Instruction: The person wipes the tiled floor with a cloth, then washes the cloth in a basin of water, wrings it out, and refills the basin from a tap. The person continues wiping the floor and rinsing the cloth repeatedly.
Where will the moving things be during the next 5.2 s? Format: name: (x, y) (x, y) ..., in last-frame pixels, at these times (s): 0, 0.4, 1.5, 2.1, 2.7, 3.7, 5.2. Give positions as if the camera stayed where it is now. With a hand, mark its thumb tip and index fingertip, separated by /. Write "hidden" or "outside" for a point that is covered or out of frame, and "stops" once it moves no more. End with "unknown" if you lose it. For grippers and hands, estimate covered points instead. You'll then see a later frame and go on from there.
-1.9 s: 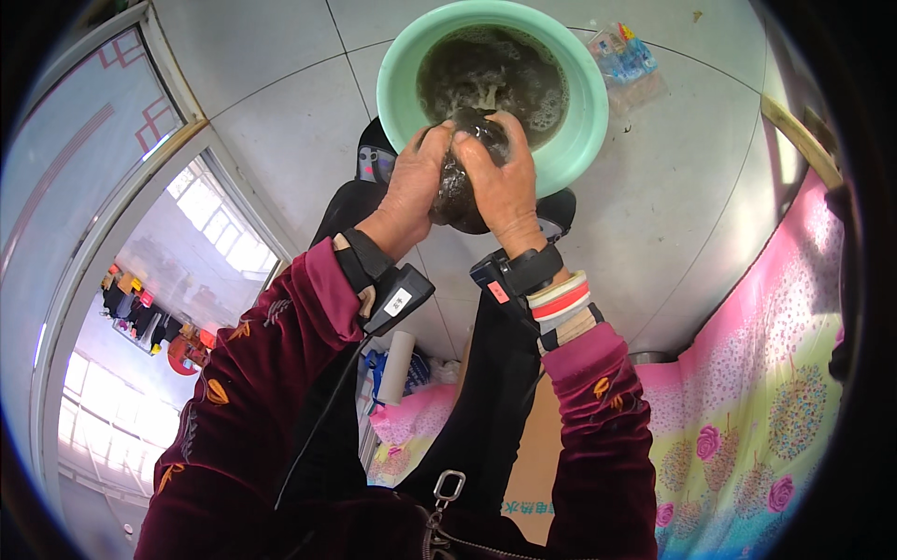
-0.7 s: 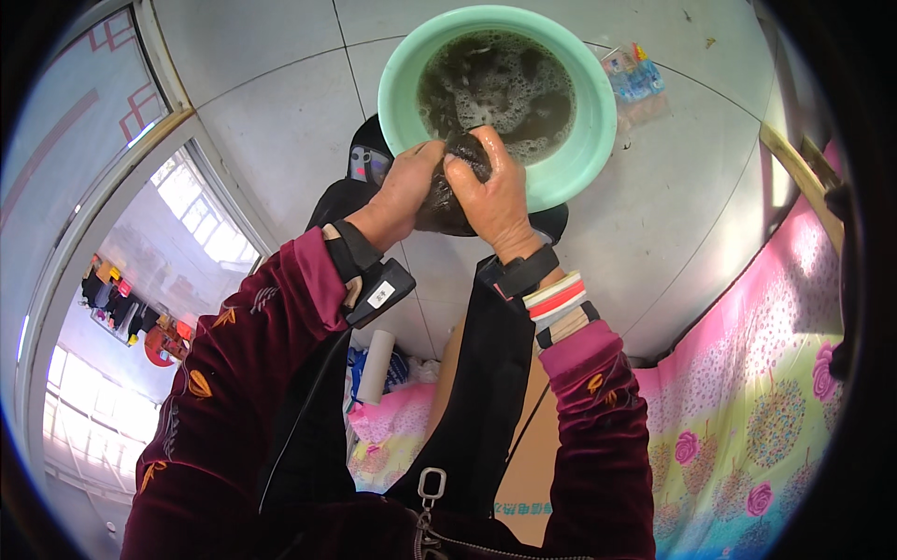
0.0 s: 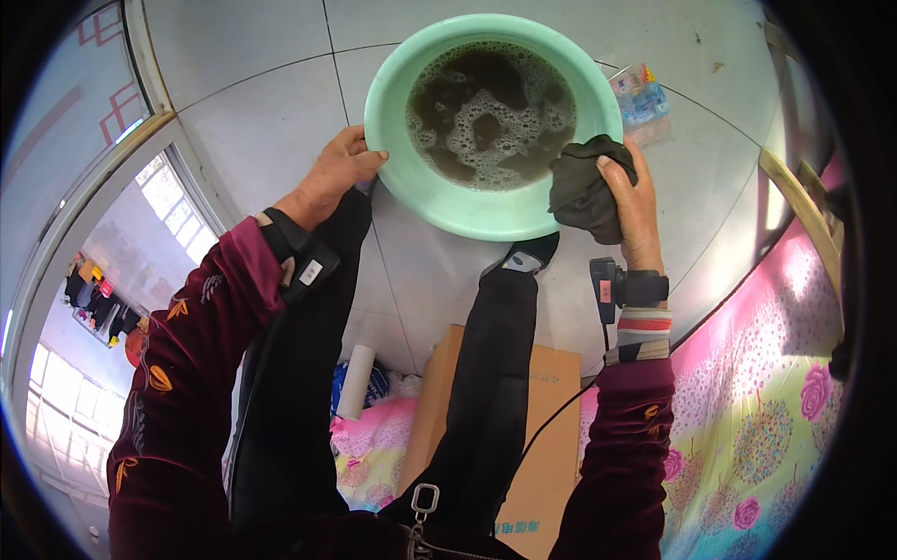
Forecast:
mint green plastic basin: (493, 126) (491, 137) (47, 377) (71, 452) (85, 400) (90, 403) (56, 359)
dark cloth: (590, 189) (606, 196) hidden hidden (23, 339) (57, 368) (38, 335)
left hand: (386, 156)/(378, 135) (380, 150)/(381, 147) (116, 403)/(116, 368) (151, 467)/(146, 439) (169, 398)/(166, 374) (144, 400)/(143, 382) (78, 362)/(79, 352)
right hand: (606, 160)/(618, 141) (624, 165)/(624, 150) unknown

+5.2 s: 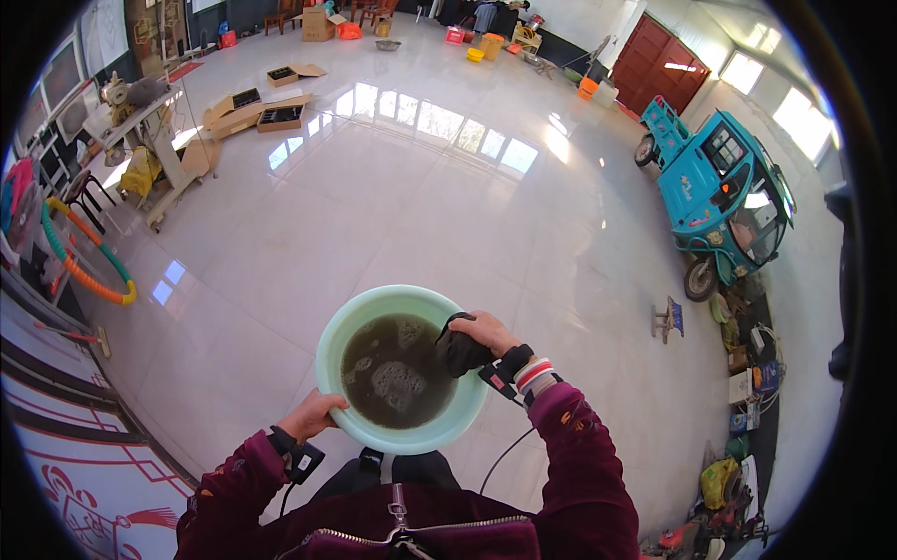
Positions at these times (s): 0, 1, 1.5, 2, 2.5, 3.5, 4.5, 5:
mint green plastic basin: (401, 368) (471, 172) (490, 123) (500, 93) (505, 73) (509, 51) (523, 48) (539, 54)
dark cloth: (464, 347) (507, 168) (517, 124) (522, 93) (524, 74) (523, 51) (533, 48) (549, 54)
left hand: (344, 405)/(352, 391) (437, 182)/(437, 184) (463, 125)/(464, 128) (479, 94)/(479, 98) (489, 72)/(488, 76) (496, 51)/(496, 53) (510, 47)/(511, 49) (527, 52)/(528, 54)
right hand: (453, 325)/(457, 333) (502, 154)/(503, 166) (514, 114)/(515, 124) (519, 86)/(521, 95) (522, 67)/(521, 73) (521, 47)/(521, 51) (532, 44)/(532, 49) (548, 51)/(549, 55)

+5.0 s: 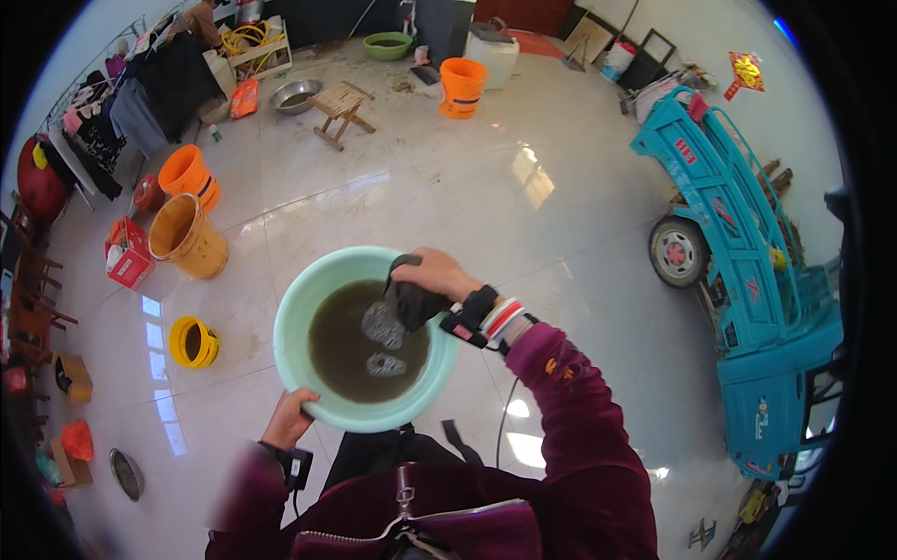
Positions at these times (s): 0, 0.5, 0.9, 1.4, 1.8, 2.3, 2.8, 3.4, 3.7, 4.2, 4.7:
mint green plastic basin: (366, 339) (423, 174) (449, 117) (454, 94) (454, 79) (448, 67) (447, 57) (447, 60) (449, 48) (451, 46) (449, 58)
dark cloth: (413, 294) (469, 144) (482, 96) (491, 57) (485, 52) (487, 49) (500, 53) (508, 59) (508, 58) (504, 59) (496, 42)
left hand: (315, 398)/(321, 381) (371, 219)/(376, 212) (405, 150)/(407, 149) (425, 101)/(425, 104) (434, 83)/(433, 87) (436, 71)/(435, 73) (436, 60)/(434, 62) (438, 59)/(428, 53) (440, 54)/(438, 43) (439, 53)/(441, 42) (443, 61)/(434, 64)
right hand: (399, 276)/(410, 278) (465, 126)/(467, 133) (479, 81)/(479, 88) (498, 47)/(491, 51) (493, 46)/(485, 48) (492, 44)/(485, 48) (505, 49)/(499, 52) (513, 55)/(506, 59) (513, 55)/(506, 58) (509, 55)/(501, 57) (500, 37)/(492, 39)

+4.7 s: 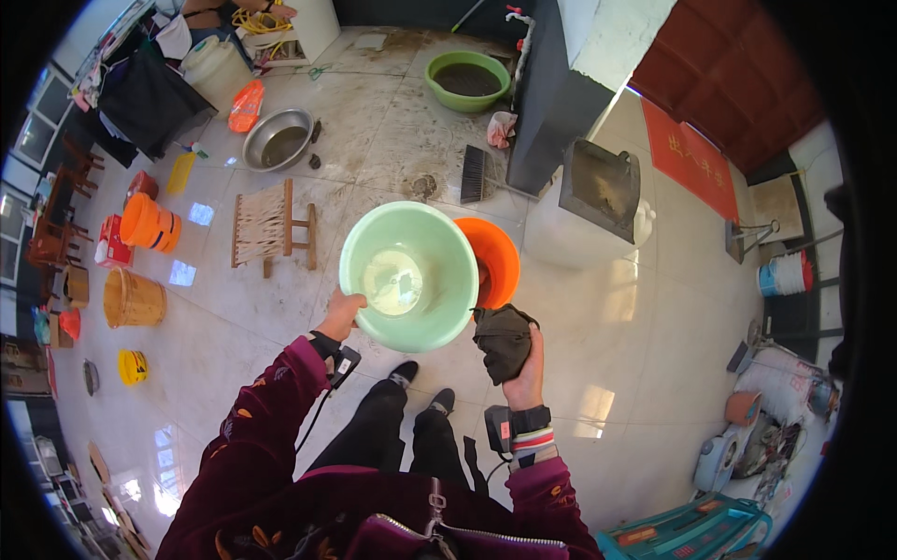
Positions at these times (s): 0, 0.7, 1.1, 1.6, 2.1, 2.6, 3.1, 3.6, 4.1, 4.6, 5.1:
mint green plastic basin: (409, 276) (301, 248) (289, 194) (288, 111) (309, 78) (353, 46) (379, 37) (389, 49) (400, 57) stops
dark cloth: (503, 342) (410, 247) (420, 191) (407, 111) (410, 78) (440, 62) (466, 66) (471, 80) (474, 94) (466, 54) (467, 100)
left hand: (363, 302)/(362, 284) (288, 292)/(290, 283) (280, 240)/(284, 237) (276, 158)/(283, 159) (291, 119)/(296, 124) (326, 81)/(328, 87) (346, 65)/(346, 70) (357, 70)/(356, 73) (375, 72)/(375, 79) (366, 76)/(362, 84) (367, 74)/(365, 81)
right hand: (535, 326)/(512, 316) (440, 228)/(416, 221) (438, 178)/(417, 175) (427, 98)/(408, 98) (427, 64)/(414, 66) (454, 55)/(443, 58) (471, 61)/(475, 66) (473, 90)/(482, 84) (463, 104)/(465, 106) (477, 47)/(479, 47) (460, 105)/(462, 104)

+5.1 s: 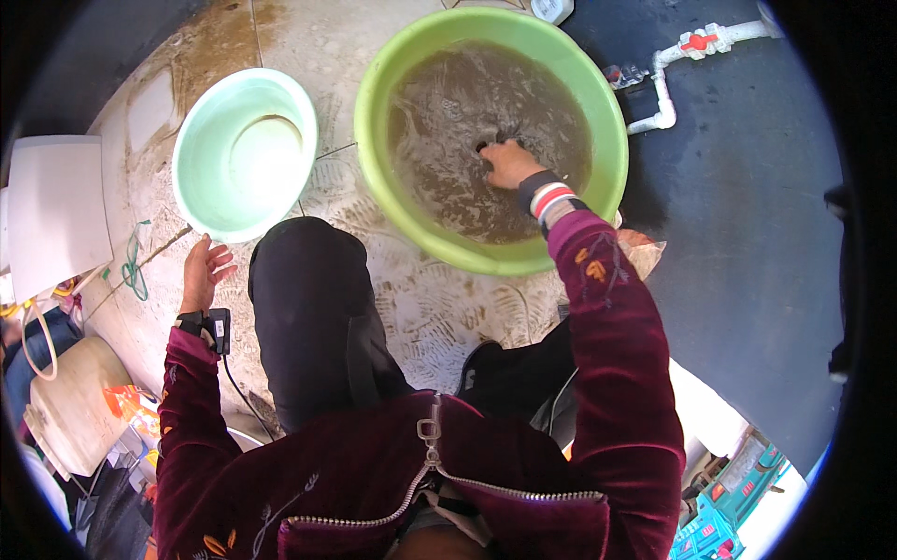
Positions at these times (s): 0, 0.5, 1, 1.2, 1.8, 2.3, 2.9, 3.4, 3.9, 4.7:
dark cloth: (492, 144) (554, 134) (508, 130) (492, 174) (578, 80) (523, 114) (521, 108) (479, 112) (483, 128) (510, 93)
left hand: (206, 236)/(215, 236) (171, 190)/(179, 191) (344, 67)/(360, 55) (444, 121)/(442, 115) (473, 79)/(487, 100) (508, 76)/(518, 86) (504, 77)/(499, 88) (456, 76)/(482, 91) (474, 79)/(478, 84) (463, 51)/(521, 76)
right hand: (489, 173)/(484, 158) (621, 110)/(604, 96) (537, 136)/(534, 124) (500, 173)/(496, 160) (700, 87)/(676, 66) (522, 81)/(530, 81) (521, 78)/(542, 73) (469, 99)/(508, 84) (503, 89)/(496, 84) (505, 83)/(529, 58)

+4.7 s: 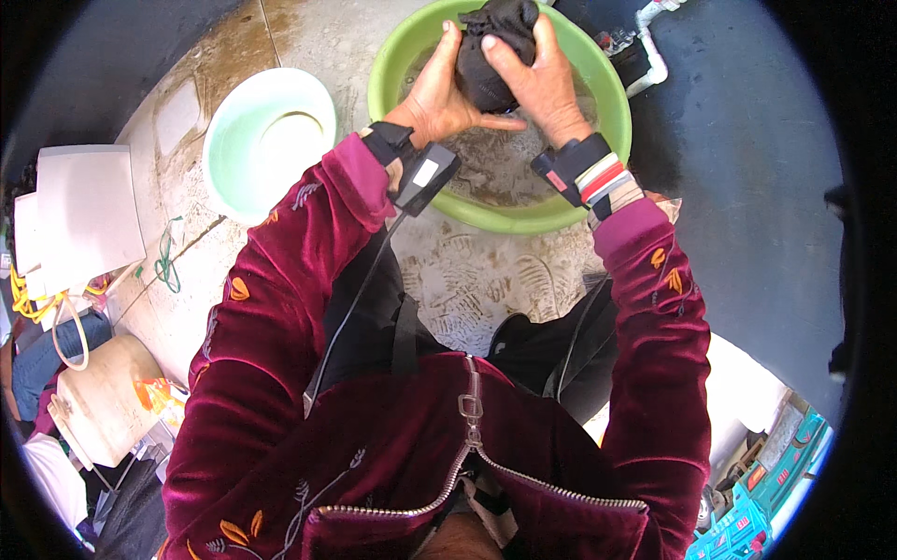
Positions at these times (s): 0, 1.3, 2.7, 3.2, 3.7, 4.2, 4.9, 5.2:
mint green plastic basin: (269, 147) (269, 147) (269, 147) (271, 142) (273, 43) outside (572, 9) (550, 28)
dark cloth: (495, 53) (472, 102) (552, 95) (627, 205) (620, 196) hidden hidden hidden
left hand: (449, 24)/(507, 42) (467, 72)/(463, 74) (431, 44)/(430, 56) (228, 194)/(238, 198) (221, 114)/(229, 108) (456, 6)/(456, 14) (491, 12)/(489, 16) (463, 24)/(462, 21)
right hand: (487, 44)/(508, 22) (493, 81)/(472, 85) (581, 69)/(557, 72) (620, 194)/(632, 179) (632, 186)/(648, 185) unknown

